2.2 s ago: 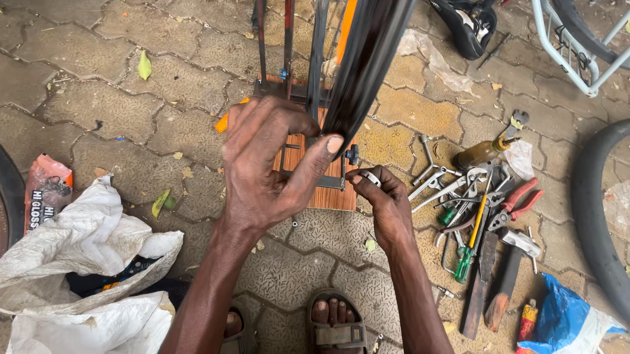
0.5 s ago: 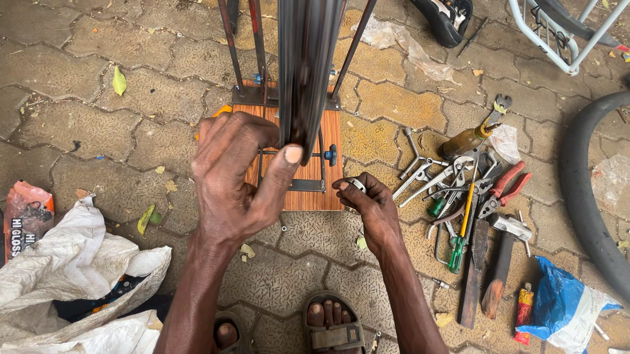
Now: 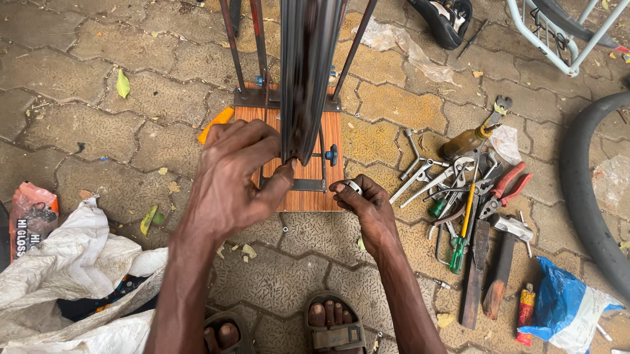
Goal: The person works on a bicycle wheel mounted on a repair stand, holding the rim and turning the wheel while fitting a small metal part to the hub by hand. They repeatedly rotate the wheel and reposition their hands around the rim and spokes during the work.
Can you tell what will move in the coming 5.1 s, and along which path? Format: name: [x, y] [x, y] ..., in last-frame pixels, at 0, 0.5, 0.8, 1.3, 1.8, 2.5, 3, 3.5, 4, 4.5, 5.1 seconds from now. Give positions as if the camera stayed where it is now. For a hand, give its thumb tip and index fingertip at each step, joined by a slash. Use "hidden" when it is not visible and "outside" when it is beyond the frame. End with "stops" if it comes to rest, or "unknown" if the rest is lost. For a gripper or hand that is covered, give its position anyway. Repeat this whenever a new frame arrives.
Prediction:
black bicycle wheel rim: [308, 74] [309, 77] [308, 76] [306, 77] [299, 76] [289, 76] [275, 72] [274, 74] [286, 69] [324, 16] [348, 35]
small round metal spoke key: [353, 187] [353, 191] [353, 192] [354, 193] [356, 193] [356, 192] [359, 171] [361, 159] [345, 145] hidden hidden
left hand: [284, 168]/[281, 155] [262, 133]/[266, 120] [294, 161]/[278, 137] [291, 152]/[282, 157] [296, 155]/[278, 140] [293, 162]/[288, 154] [277, 170]/[277, 159] [254, 153]/[278, 144] [260, 162]/[288, 142] [319, 68]/[298, 39] outside
right hand: [339, 188]/[344, 197] [339, 192]/[343, 201] [338, 193]/[342, 201] [340, 195]/[345, 203] [342, 194]/[345, 202] [341, 194]/[344, 201] [354, 182]/[350, 179] [349, 175]/[377, 150] [335, 164]/[357, 132] [323, 67]/[337, 16] outside

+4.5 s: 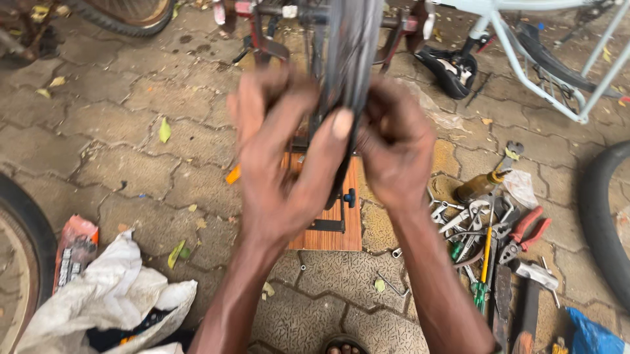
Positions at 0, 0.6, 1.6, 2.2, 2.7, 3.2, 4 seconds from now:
black bicycle wheel rim: [346, 84] [366, 98] [346, 79] [341, 109] [341, 107] [326, 124] [320, 130]
small round metal spoke key: hidden hidden hidden hidden hidden [404, 170] [382, 213]
left hand: [342, 126]/[325, 103] [358, 25]/[342, 7] [314, 13]/[355, 40] [313, 27]/[315, 65] [312, 20]/[311, 47] [267, 149]/[299, 138] [304, 193]/[286, 177]
right hand: [344, 121]/[357, 82] [372, 23]/[367, 6] [338, 75]/[359, 59] [358, 93]/[356, 71] [343, 65]/[356, 26] [389, 179]/[399, 149] [371, 227]/[378, 199]

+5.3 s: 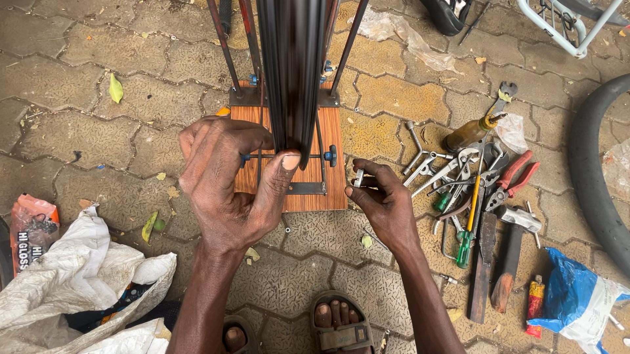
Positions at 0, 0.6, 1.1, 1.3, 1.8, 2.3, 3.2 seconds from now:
black bicycle wheel rim: [293, 77] [293, 76] [290, 78] [289, 81] [280, 78] [273, 74] [274, 59]
small round metal spoke key: [359, 178] [358, 180] [357, 179] [354, 179] [353, 182] [352, 182] [335, 126]
left hand: [296, 152]/[269, 149] [290, 156]/[276, 156] [291, 157]/[278, 152] [283, 164]/[255, 136] [294, 166]/[270, 155] [289, 156]/[276, 153] [283, 168]/[279, 160]
right hand: [349, 193]/[355, 165] [348, 194]/[354, 166] [346, 194]/[353, 166] [345, 194]/[351, 167] [344, 196]/[350, 169] [344, 196]/[354, 170] [324, 149]/[335, 106]

